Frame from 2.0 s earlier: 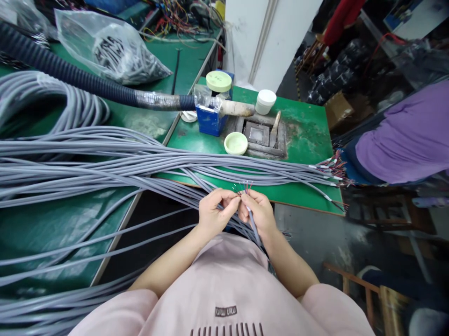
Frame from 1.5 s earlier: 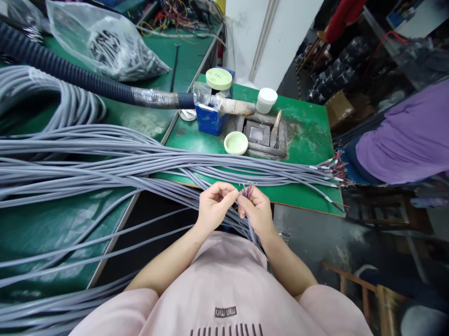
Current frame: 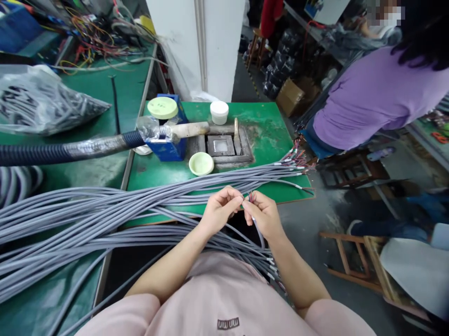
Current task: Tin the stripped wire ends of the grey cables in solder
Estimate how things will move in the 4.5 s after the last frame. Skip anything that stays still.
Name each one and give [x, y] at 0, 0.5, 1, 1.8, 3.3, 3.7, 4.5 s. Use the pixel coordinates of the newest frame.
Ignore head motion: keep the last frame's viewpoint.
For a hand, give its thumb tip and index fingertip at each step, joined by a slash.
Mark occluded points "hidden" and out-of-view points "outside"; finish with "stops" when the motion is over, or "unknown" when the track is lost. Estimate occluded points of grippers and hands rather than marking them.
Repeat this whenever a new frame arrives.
grey cable with stripped wire ends: [260, 233] [276, 215] [271, 228] [266, 189] [244, 197] [225, 213] [236, 230]
left hand: [243, 197]/[240, 201] [252, 183]/[247, 189] [244, 194]/[240, 197] [210, 198]/[212, 197] [221, 200]/[224, 198] [217, 203]/[226, 196] [219, 210]/[219, 225]
right hand: [243, 201]/[246, 210] [250, 189]/[255, 196] [247, 192]/[250, 199] [234, 156]/[239, 160] [217, 156]/[217, 154] [225, 215]/[225, 206] [241, 228]/[240, 239]

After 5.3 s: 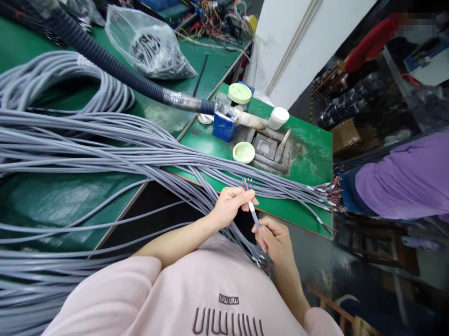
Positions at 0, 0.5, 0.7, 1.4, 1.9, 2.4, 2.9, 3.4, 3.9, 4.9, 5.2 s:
grey cable with stripped wire ends: [255, 218] [257, 221] [257, 221] [262, 251] hidden hidden hidden hidden hidden hidden hidden
grey cable with stripped wire ends: hidden hidden hidden hidden hidden hidden hidden hidden hidden [284, 207] [290, 215]
bundle of grey cables: [186, 157] [186, 157] [186, 157] [186, 157] [186, 157] [189, 157] [197, 160] [204, 161] [191, 162] [201, 165] [202, 164]
left hand: [255, 191]/[255, 203] [257, 197]/[263, 200] [256, 197]/[263, 197] [256, 197]/[256, 195] [269, 183]/[266, 184] [239, 172]/[239, 170] [262, 180]/[273, 174] [273, 181]/[277, 175] [260, 195]/[272, 190] [258, 207]/[260, 204] [277, 201]/[282, 193]
right hand: [258, 225]/[252, 233] [258, 227]/[254, 234] [258, 228]/[253, 235] [272, 263]/[272, 268] [259, 245]/[254, 241] [255, 242]/[250, 238] [294, 207]/[294, 197] [309, 191]/[306, 185] [298, 207]/[303, 194] [282, 209]/[278, 199] [298, 208]/[290, 206]

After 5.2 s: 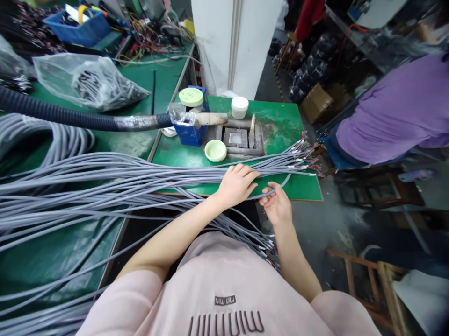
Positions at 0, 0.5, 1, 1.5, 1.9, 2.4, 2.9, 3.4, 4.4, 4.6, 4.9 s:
grey cable with stripped wire ends: [272, 192] [286, 199] [310, 214] [246, 223] [249, 218] [239, 220] [233, 214] [231, 212] [240, 222] [240, 217] [240, 203]
bundle of grey cables: [172, 175] [183, 175] [171, 177] stops
left hand: [257, 184]/[259, 175] [275, 164]/[273, 162] [286, 206]/[284, 201] [248, 212]/[251, 217] [237, 199]/[233, 199] [237, 209]/[238, 208] [230, 195]/[226, 196] [229, 198]/[229, 198] [235, 206]/[240, 205] [237, 204]/[239, 205] [230, 184]/[227, 187]
right hand: [277, 183]/[270, 184] [275, 203]/[267, 203] [309, 213]/[297, 208] [244, 227]/[242, 236] [246, 216]/[240, 224] [234, 223]/[228, 235] [230, 218]/[228, 226] [227, 215]/[231, 225] [237, 195]/[237, 208] [237, 195]/[236, 200] [237, 181]/[234, 183]

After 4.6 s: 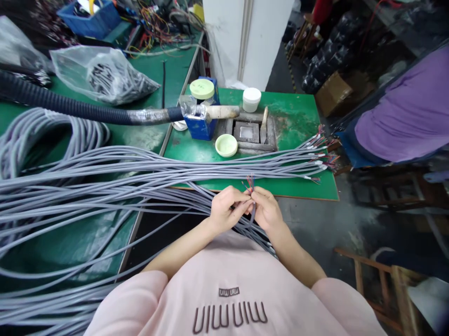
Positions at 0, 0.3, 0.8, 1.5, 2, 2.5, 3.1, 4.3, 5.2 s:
grey cable with stripped wire ends: [253, 215] [253, 200] [249, 169] [245, 168] [262, 155] [265, 155] [264, 157] [254, 168] [235, 208]
left hand: [250, 202]/[252, 202] [243, 180]/[239, 184] [217, 167]/[217, 166] [217, 168]/[218, 168] [217, 169]/[219, 168] [218, 168]/[218, 168] [217, 168]/[219, 168] [219, 169]/[220, 169] [236, 185]/[237, 183]
right hand: [250, 193]/[248, 197] [249, 178]/[247, 180] [234, 135]/[236, 143] [226, 140]/[228, 148] [251, 121]/[252, 127] [255, 128]/[256, 131] [254, 129]/[255, 132] [250, 142]/[250, 148] [234, 192]/[233, 182]

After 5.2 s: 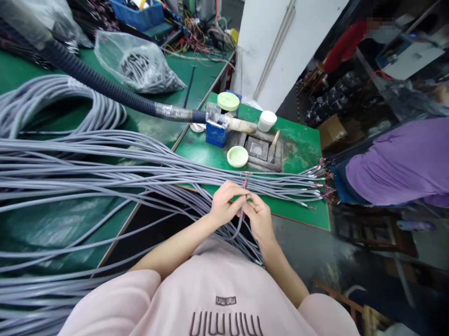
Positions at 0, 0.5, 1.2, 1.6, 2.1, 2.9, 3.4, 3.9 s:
grey cable with stripped wire ends: [241, 219] [239, 225] [236, 237] [239, 229] [236, 215] [265, 160] [255, 161] [281, 147]
left hand: [247, 197]/[248, 195] [244, 205]/[241, 204] [241, 223]/[242, 228] [246, 219]/[246, 220] [237, 192]/[240, 196] [211, 181]/[210, 171] stops
right hand: [241, 203]/[241, 193] [247, 211]/[241, 198] [279, 183]/[274, 196] [245, 196]/[248, 207] [248, 207]/[237, 202] [249, 150]/[245, 149] [241, 152]/[240, 152] [264, 136]/[261, 137]

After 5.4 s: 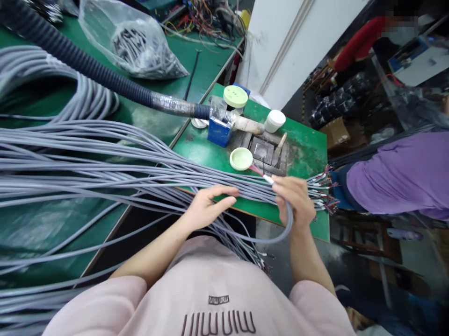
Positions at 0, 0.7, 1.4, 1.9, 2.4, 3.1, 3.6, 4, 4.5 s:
grey cable with stripped wire ends: [288, 205] [255, 234] [254, 237] [252, 239] [252, 238] [250, 240] [250, 243] [248, 245] [247, 246]
left hand: [236, 199]/[239, 193] [261, 221]/[255, 232] [258, 225]/[256, 233] [257, 226]/[249, 238] [253, 221]/[257, 221] [256, 219]/[254, 223] [260, 223]/[250, 221] [260, 223]/[246, 222] [260, 222]/[245, 224]
right hand: [274, 197]/[272, 187] [253, 234]/[253, 234] [253, 237]/[252, 240] [250, 240]/[250, 242] [250, 241]/[250, 242] [249, 241]/[248, 244] [250, 242]/[247, 243] [248, 242]/[247, 246] [246, 244]/[246, 247]

